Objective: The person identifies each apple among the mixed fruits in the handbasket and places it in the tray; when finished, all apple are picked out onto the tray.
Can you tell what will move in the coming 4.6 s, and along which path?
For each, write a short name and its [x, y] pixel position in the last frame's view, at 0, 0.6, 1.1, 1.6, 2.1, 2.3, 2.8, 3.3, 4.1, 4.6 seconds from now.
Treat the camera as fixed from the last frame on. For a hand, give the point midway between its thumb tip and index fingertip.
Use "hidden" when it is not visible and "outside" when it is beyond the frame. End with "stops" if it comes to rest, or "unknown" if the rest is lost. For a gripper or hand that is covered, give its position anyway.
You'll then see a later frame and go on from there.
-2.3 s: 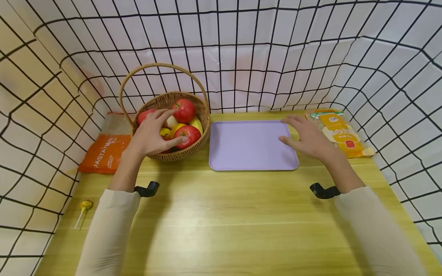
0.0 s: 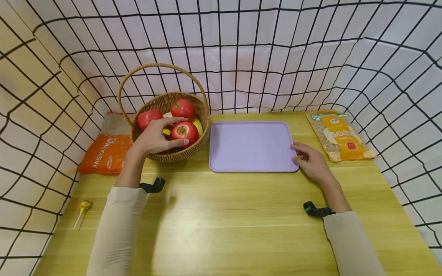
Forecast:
red apple: [184, 134] [184, 131] [204, 125] [233, 128] [237, 129] [235, 127] stops
left hand: [191, 131] [190, 125] [208, 120] [236, 123] [245, 125] [242, 122] [240, 120] [239, 122] [239, 142] [212, 122]

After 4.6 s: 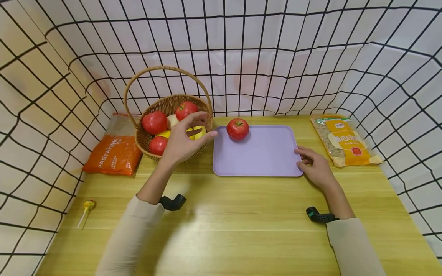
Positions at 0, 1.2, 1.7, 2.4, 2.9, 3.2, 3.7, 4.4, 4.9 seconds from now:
red apple: [186, 112] [186, 112] [186, 112] [187, 113] [188, 113] [188, 113] [189, 112] [189, 113] [208, 114]
left hand: [215, 124] [191, 114] [192, 112] [190, 107] [191, 108] [191, 108] [195, 109] [197, 108] [215, 110]

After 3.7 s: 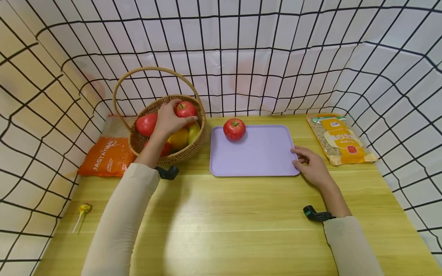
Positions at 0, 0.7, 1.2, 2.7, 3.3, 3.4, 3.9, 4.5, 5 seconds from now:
red apple: [185, 113] [185, 114] [204, 115] [266, 126] [264, 127] stops
left hand: [191, 109] [193, 109] [212, 110] [272, 123] [268, 125] [267, 125] [270, 126] [255, 127] [208, 123]

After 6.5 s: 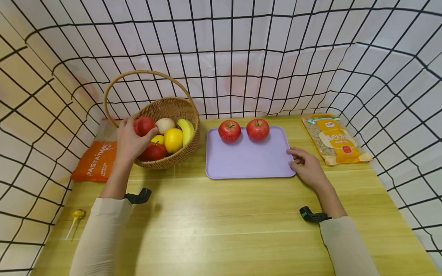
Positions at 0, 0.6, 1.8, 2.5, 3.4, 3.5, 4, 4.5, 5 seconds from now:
red apple: [144, 127] [144, 127] [148, 128] [153, 125] [183, 129] [188, 128] [212, 133] [229, 143] [230, 150]
left hand: [151, 120] [151, 119] [153, 121] [159, 120] [190, 126] [195, 126] [219, 131] [236, 142] [237, 149]

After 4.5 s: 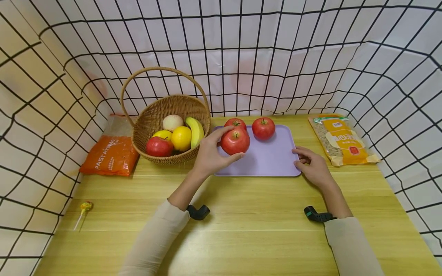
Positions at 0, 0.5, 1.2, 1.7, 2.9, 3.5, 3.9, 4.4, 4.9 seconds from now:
red apple: [235, 141] [235, 148] stops
left hand: [242, 141] [242, 147] [241, 150] [238, 150] [180, 137] [173, 137] [172, 139] stops

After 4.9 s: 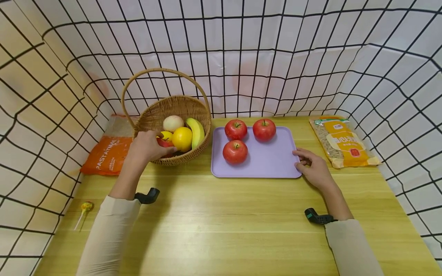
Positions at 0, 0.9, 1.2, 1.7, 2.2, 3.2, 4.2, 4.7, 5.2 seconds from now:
red apple: [163, 144] [165, 138] [166, 133] [181, 132] [206, 130] [257, 144] [270, 152] stops
left hand: [172, 142] [175, 136] [176, 130] [190, 129] [215, 128] [266, 141] [278, 149] [277, 147] [269, 149]

